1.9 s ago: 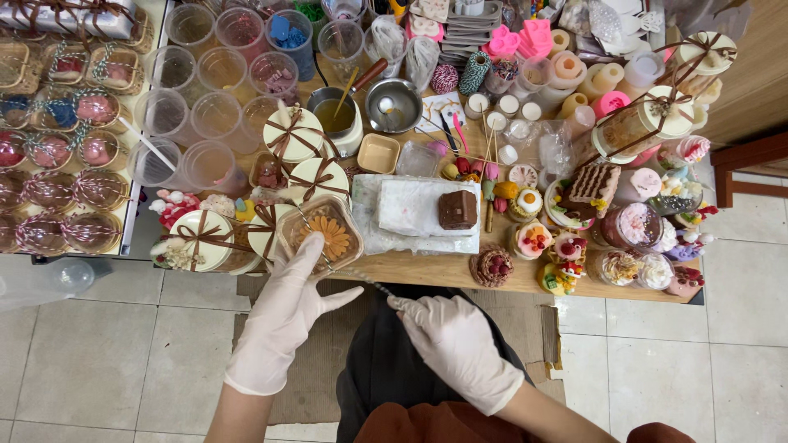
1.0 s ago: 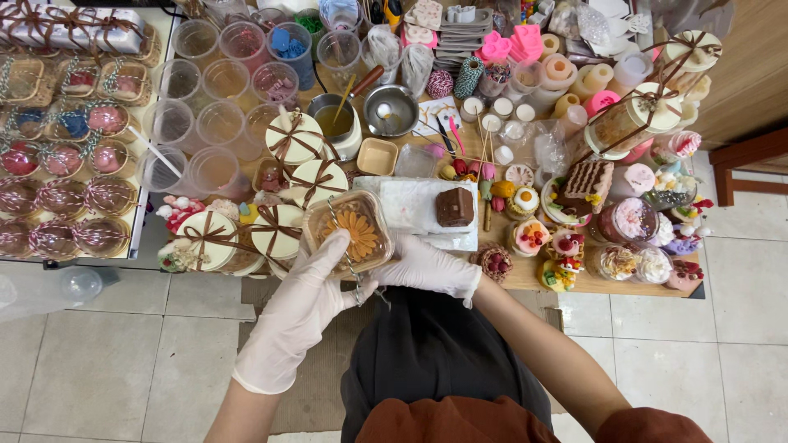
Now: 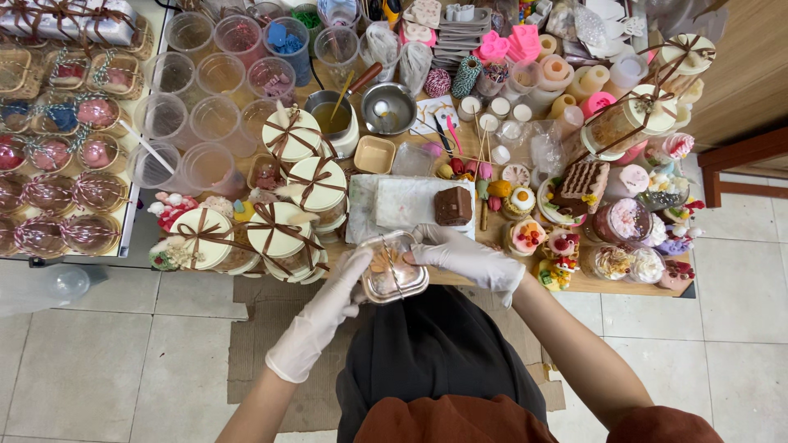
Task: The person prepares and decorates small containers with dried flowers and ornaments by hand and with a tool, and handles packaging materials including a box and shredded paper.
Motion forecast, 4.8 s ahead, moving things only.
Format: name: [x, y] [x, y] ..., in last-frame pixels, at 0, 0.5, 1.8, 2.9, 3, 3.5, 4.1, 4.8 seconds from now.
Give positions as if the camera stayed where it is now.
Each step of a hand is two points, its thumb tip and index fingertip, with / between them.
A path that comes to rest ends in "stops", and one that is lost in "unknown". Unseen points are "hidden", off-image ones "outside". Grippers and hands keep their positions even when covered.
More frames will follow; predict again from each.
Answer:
lidded kraft container with orange flower: [393, 267] [402, 266] [404, 204] [411, 200] stops
green and white twine piece: [393, 267] [402, 266] [406, 199] [403, 197] [402, 200] [408, 199] [430, 167] [417, 188]
left hand: [367, 254]/[375, 252] [367, 249]/[388, 249] [388, 196]/[381, 188] [358, 194]/[358, 214] [350, 178]/[361, 184] [398, 167]/[401, 157] [431, 174]/[433, 167] [419, 161]/[415, 157]
right hand: [405, 258]/[410, 252] [414, 256]/[412, 245] [446, 184]/[438, 173] [412, 220]/[404, 179] [411, 222]/[400, 180] [431, 154]/[422, 148] [441, 139]/[423, 125] [446, 180]/[445, 177]

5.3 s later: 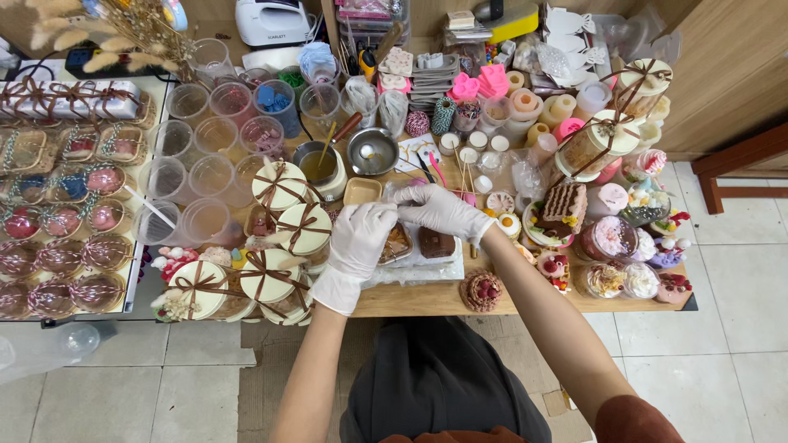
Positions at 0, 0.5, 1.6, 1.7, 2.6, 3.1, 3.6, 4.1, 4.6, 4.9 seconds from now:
left hand: [390, 221]/[392, 215] [367, 257]/[360, 252] [372, 255]/[362, 250] [373, 253]/[364, 251] [386, 233]/[381, 230] [395, 239]/[392, 229] [389, 237]/[390, 232] [386, 233]/[383, 231] [390, 240]/[386, 236] [387, 236]/[380, 230]
right hand: [397, 213]/[385, 204] [422, 197]/[420, 197] [410, 216]/[404, 209] [414, 211]/[409, 206] [398, 224]/[391, 222] [398, 228]/[391, 223] [402, 234]/[395, 228] [400, 232]/[405, 230] [398, 235]/[394, 228] [398, 235]/[397, 232]

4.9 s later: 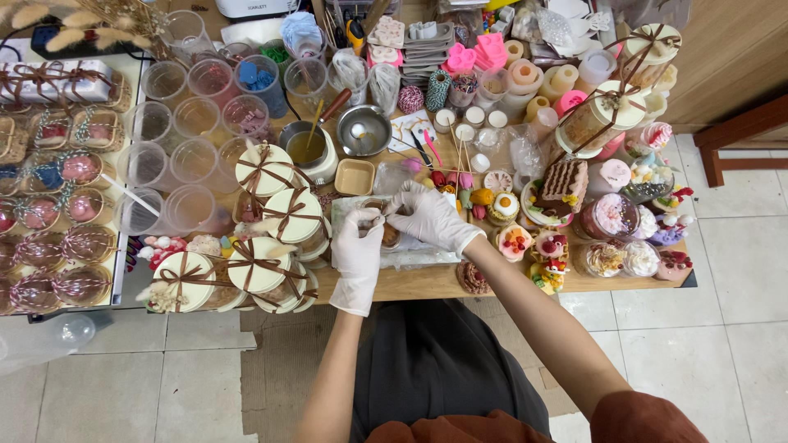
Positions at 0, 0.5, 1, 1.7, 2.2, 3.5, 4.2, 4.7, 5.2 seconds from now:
lidded kraft container with orange flower: [385, 230] [385, 230] [385, 230] [385, 230] [382, 225] outside outside outside outside
green and white twine piece: [385, 223] [389, 221] [388, 221] [385, 224] [381, 226] outside [7, 118] outside outside
left hand: [381, 220]/[374, 215] [378, 224]/[377, 215] [380, 225]/[377, 217] [374, 237]/[366, 222] [372, 243]/[360, 227] [88, 289]/[85, 275] [29, 291]/[33, 279] [33, 283]/[40, 269] [22, 291]/[30, 277]
right hand: [392, 220]/[392, 217] [407, 210]/[412, 201] [390, 212]/[399, 207] [408, 213]/[411, 198] [391, 256]/[389, 191] [52, 130]/[7, 64] [59, 142]/[39, 87] [52, 145]/[39, 86] outside

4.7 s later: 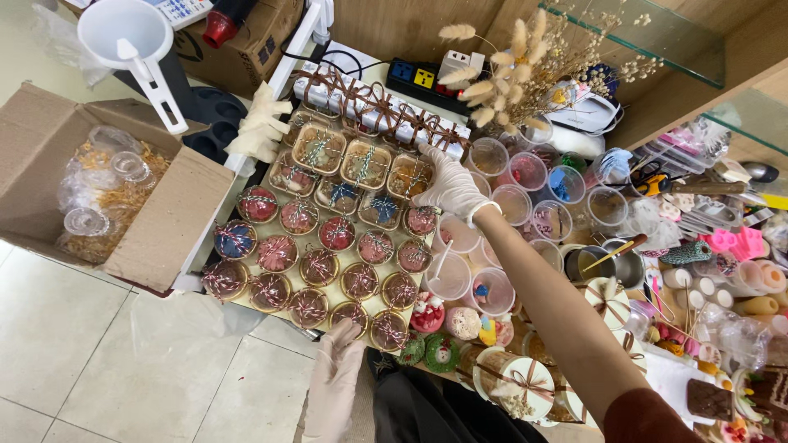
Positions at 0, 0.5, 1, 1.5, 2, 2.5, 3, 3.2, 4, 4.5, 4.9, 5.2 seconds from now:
lidded kraft container with orange flower: [409, 176] [389, 137] [418, 163] [404, 177] [401, 179] [450, 190] stops
green and white twine piece: [409, 177] [388, 138] [414, 166] [402, 179] [399, 181] [466, 214] stops
open square kraft tray: [544, 288] [544, 288] [544, 288] [544, 288] [544, 288] [544, 288] [544, 288] [544, 288] [528, 292] [613, 306] [605, 375] hidden
left hand: [358, 346]/[349, 322] [353, 354]/[343, 329] [328, 362]/[319, 340] [346, 350]/[340, 328] [348, 356]/[341, 332] [393, 330]/[394, 307] [432, 363]/[429, 339] [457, 378]/[455, 356] [623, 437]/[620, 409] outside/[712, 419] outside/[712, 419] [584, 431]/[579, 412]
right hand: [411, 205]/[420, 143] [395, 169]/[407, 103] [426, 191]/[421, 142] [411, 205]/[415, 154] [406, 212]/[417, 150] [537, 223]/[548, 158] [778, 332]/[766, 286] [705, 332]/[694, 314] [558, 307]/[556, 305] [679, 338]/[678, 335] [667, 411]/[671, 404] [681, 408]/[676, 377]

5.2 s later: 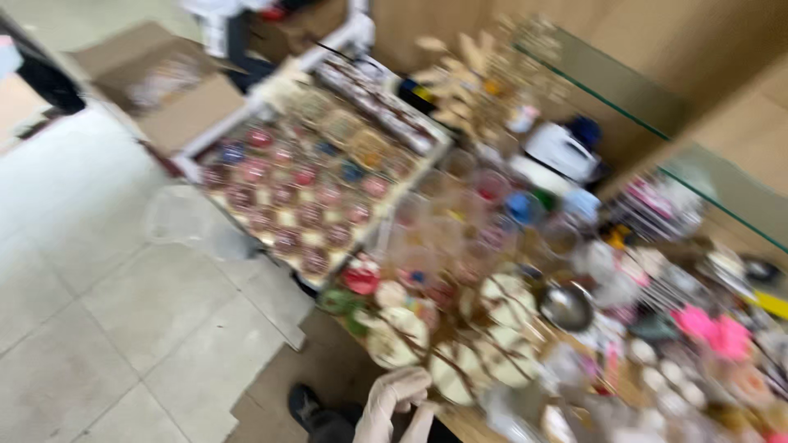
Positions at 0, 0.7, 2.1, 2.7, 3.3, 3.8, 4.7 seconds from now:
clear plastic stemmed cup: [69, 107] [69, 107] [23, 49] [39, 47] [81, 87] [111, 101] hidden
bunch of tan shredded paper: hidden hidden [152, 116] [136, 105] [98, 30] outside [368, 168]
left hand: [427, 401]/[424, 381] [97, 233]/[98, 212] [35, 68]/[23, 37] [52, 61]/[38, 35] [103, 103]/[95, 82] [117, 123]/[120, 82] [100, 96]/[95, 62]
right hand: [564, 412]/[567, 381] [237, 194]/[243, 163] [151, 123]/[162, 115] [136, 117]/[132, 105] [101, 34]/[98, 20] outside [376, 179]/[389, 158]

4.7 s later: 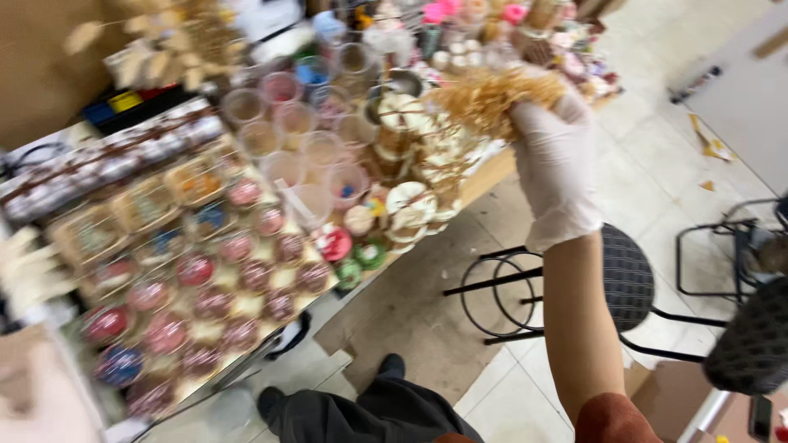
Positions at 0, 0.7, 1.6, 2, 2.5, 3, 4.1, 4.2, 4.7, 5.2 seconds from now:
open square kraft tray: hidden [522, 139] [608, 151] [613, 150] [619, 141] [618, 139] [620, 148] stops
bunch of tan shredded paper: [492, 98] [538, 104] [603, 154] [603, 155] [609, 147] [607, 145] [611, 152] stops
orange rose-shaped candle: hidden hidden [587, 149] [587, 149] [587, 149] [587, 149] [623, 146] [626, 151] [580, 184] [565, 188]
left hand: [119, 334]/[65, 313] [519, 276]/[514, 255] [617, 177]/[600, 169] [627, 170]/[609, 155] [641, 166]/[622, 155] [639, 172]/[622, 152] [658, 156]/[647, 154] [653, 161]/[637, 154] [646, 172]/[620, 162] [643, 175]/[620, 165]
right hand: [514, 97]/[512, 68] [553, 95]/[549, 81] [636, 148]/[621, 132] [634, 145]/[631, 138] [635, 127]/[638, 122] [641, 126]/[644, 117] [692, 110]/[673, 97] [698, 112]/[681, 93] [646, 151]/[633, 134] [625, 157]/[616, 139]

